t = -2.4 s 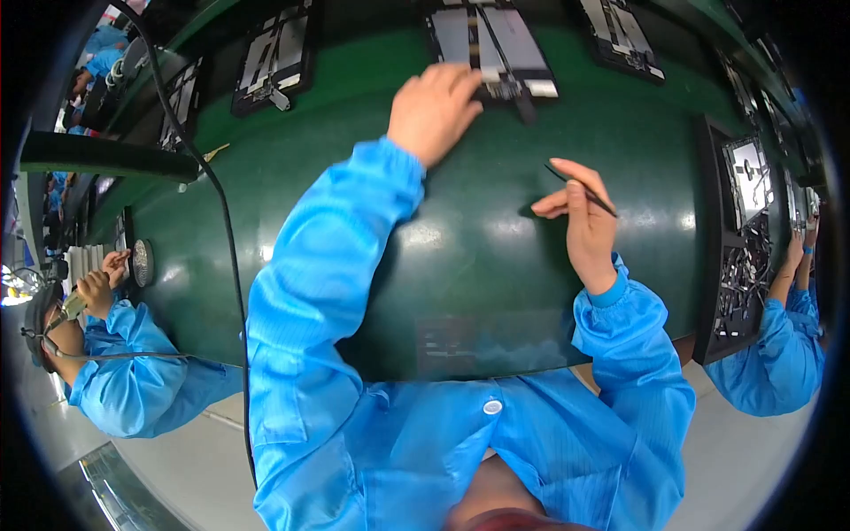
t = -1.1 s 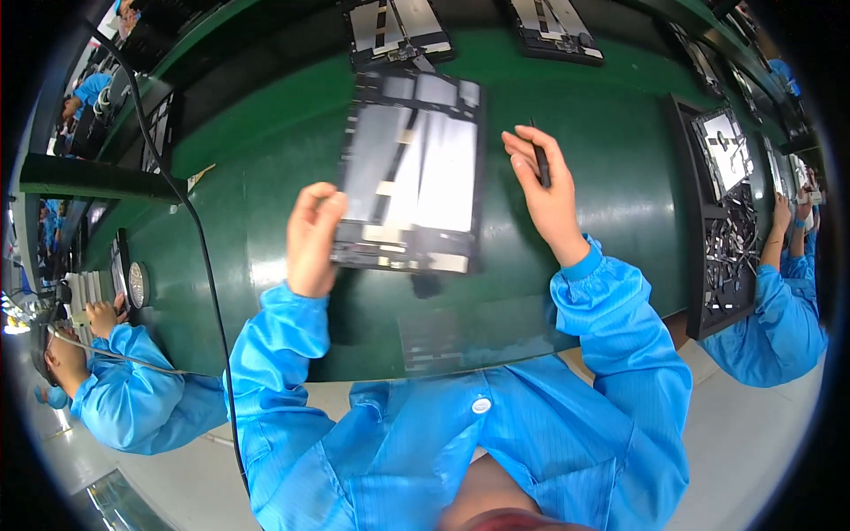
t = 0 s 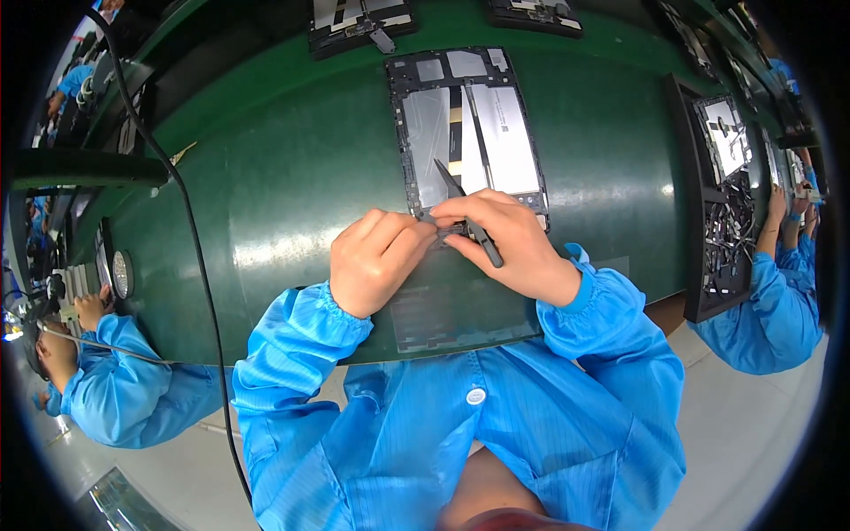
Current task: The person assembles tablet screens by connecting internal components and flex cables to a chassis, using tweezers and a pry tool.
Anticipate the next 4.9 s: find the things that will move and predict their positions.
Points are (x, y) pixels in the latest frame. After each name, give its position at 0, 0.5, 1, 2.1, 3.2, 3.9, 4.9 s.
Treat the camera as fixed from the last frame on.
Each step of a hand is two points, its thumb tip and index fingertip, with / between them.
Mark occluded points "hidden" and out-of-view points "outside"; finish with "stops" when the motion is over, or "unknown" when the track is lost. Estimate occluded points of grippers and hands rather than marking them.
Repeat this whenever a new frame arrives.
black tweezers: (470, 216) (474, 213) (469, 212) (465, 214) (500, 244) (527, 233) (552, 236)
left hand: (420, 238)/(425, 227) (424, 238)/(427, 221) (422, 243)/(423, 225) (401, 268)/(426, 243) (405, 261)/(434, 238) (399, 269)/(430, 242) (455, 313)/(466, 274)
right hand: (452, 239)/(440, 211) (452, 237)/(442, 211) (447, 235)/(439, 209) (448, 237)/(433, 210) (481, 258)/(460, 231) (508, 227)/(485, 217) (548, 237)/(527, 215)

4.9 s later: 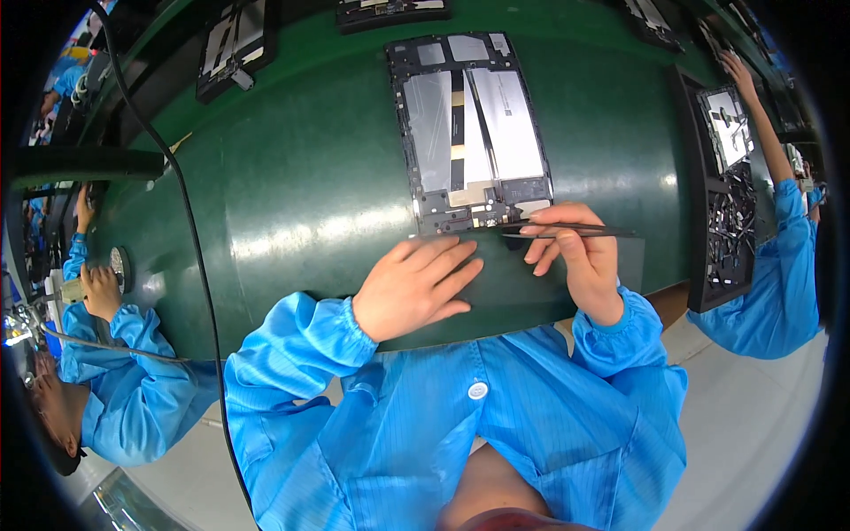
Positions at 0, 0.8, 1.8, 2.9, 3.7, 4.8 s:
black tweezers: (558, 231) (514, 258) (517, 182) (480, 174) (483, 171) (519, 175)
left hand: (460, 306)/(471, 267) (449, 336)/(469, 306) (458, 330)/(469, 308) unknown
right hand: (554, 231)/(533, 210) (498, 269)/(500, 256) (495, 184)/(503, 182) (456, 178)/(466, 177) (462, 175)/(469, 175) (496, 181)/(505, 182)

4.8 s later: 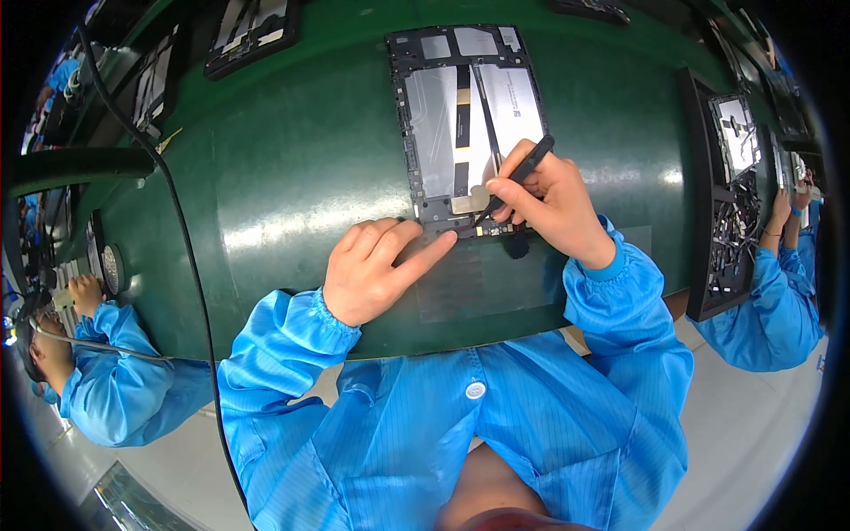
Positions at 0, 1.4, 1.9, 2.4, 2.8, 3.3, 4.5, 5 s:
open tablet chassis: (467, 129) (423, 35) outside stops
open tablet chassis: (252, 33) (252, 33) (252, 33) (238, 27) (233, 32) (442, 106) (452, 117) (452, 117)
black tweezers: (515, 178) (608, 162) (751, 425) (729, 467) (756, 419) (567, 169) (462, 195) (457, 196)
left hand: (405, 260)/(447, 238) (408, 127)/(415, 86) (204, 44)/(192, 49) (199, 63)/(198, 72) (171, 88)/(177, 83) (362, 152)/(364, 131) (409, 227)/(402, 210) (404, 240)/(402, 228)
right hand: (490, 184)/(499, 185) (595, 151)/(579, 145) unknown

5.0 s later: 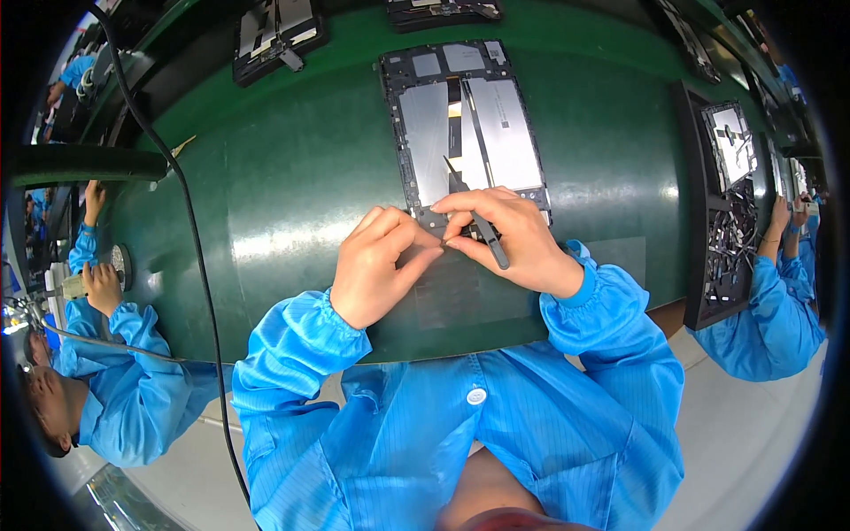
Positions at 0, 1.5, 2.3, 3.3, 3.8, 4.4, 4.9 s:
black tweezers: (478, 216) hidden (479, 220) (519, 252) (536, 238) (512, 266) (515, 277)
left hand: (428, 255)/(427, 244) (406, 262)/(431, 242) (408, 270)/(442, 248) (423, 271)/(452, 248) (423, 270)/(450, 253) (419, 283)/(444, 257) (437, 323)/(470, 313)

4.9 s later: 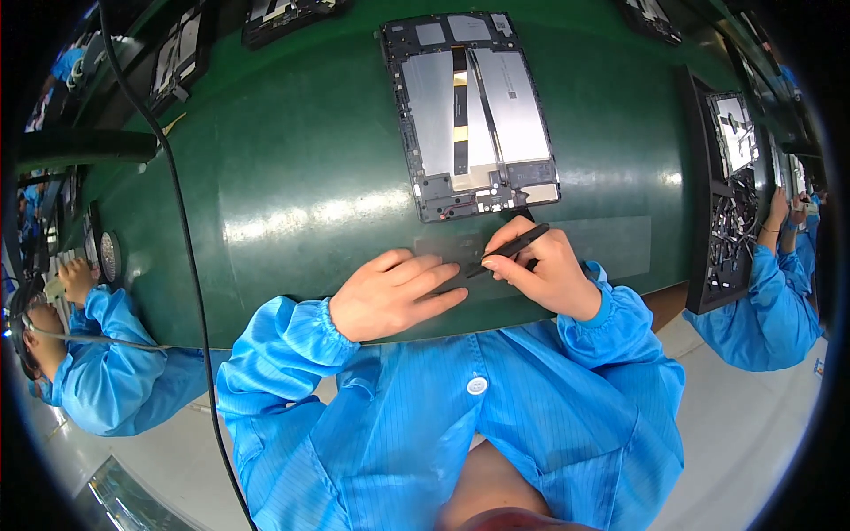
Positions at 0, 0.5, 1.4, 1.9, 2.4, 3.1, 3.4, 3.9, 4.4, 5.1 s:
black tweezers: (510, 248) (506, 250) (472, 152) (471, 154) (469, 154) (468, 154) (469, 155) (504, 157) stops
left hand: (422, 299)/(459, 288) (427, 300)/(463, 289) (401, 241)/(424, 221) (401, 243)/(422, 223) (400, 249)/(426, 220) (400, 251)/(430, 221) (401, 251)/(433, 219) (401, 245)/(433, 221) (401, 243)/(438, 221) (403, 235)/(451, 212)
right hand: (488, 263)/(487, 253) (483, 262)/(489, 256) (449, 157)/(453, 160) (447, 161)/(453, 164) (443, 161)/(454, 164) (444, 161)/(448, 163) (449, 158)/(453, 160) (482, 165)/(490, 162) (483, 168)/(492, 170) (481, 168)/(493, 171)

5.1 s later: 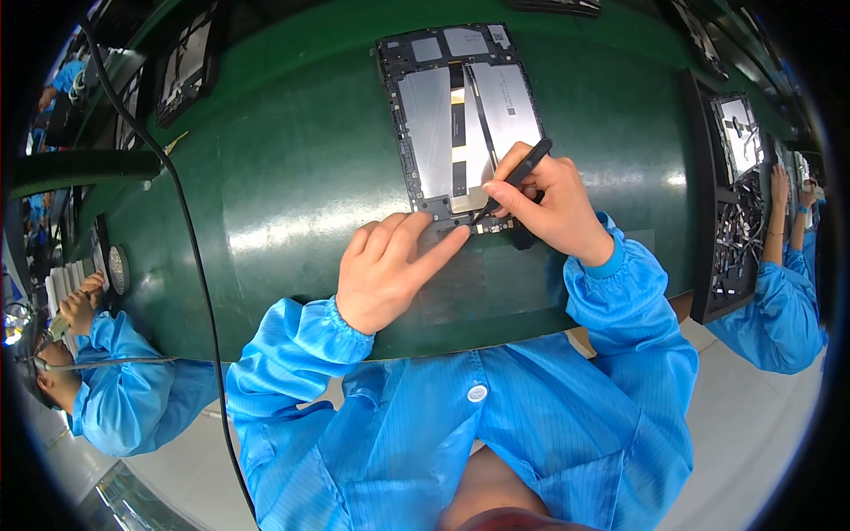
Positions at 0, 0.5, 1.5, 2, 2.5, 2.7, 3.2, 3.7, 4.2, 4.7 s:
open tablet chassis: (462, 126) (463, 129) outside stops
open tablet chassis: (187, 66) (187, 66) (172, 75) (222, 50) (481, 131) stops
black tweezers: (514, 178) (550, 147) (536, 146) (571, 140) (588, 144) (601, 166) (600, 190) (494, 217) (487, 218) (487, 216)
left hand: (410, 253)/(458, 230) (429, 258)/(456, 224) (148, 104)/(160, 114) (178, 118)/(187, 115) (449, 243)/(484, 245) (421, 260)/(427, 223) (427, 251)/(429, 209) (442, 238)/(444, 230) (440, 234)/(436, 225) (436, 239)/(433, 224)
right hand: (487, 186)/(499, 188) (544, 134)/(539, 137) (531, 141)/(524, 138) (548, 126)/(532, 102) (563, 134)/(565, 103) (575, 158)/(577, 124) (562, 177)/(572, 133) (470, 233)/(455, 204) (462, 229)/(451, 209) (460, 232)/(449, 206)

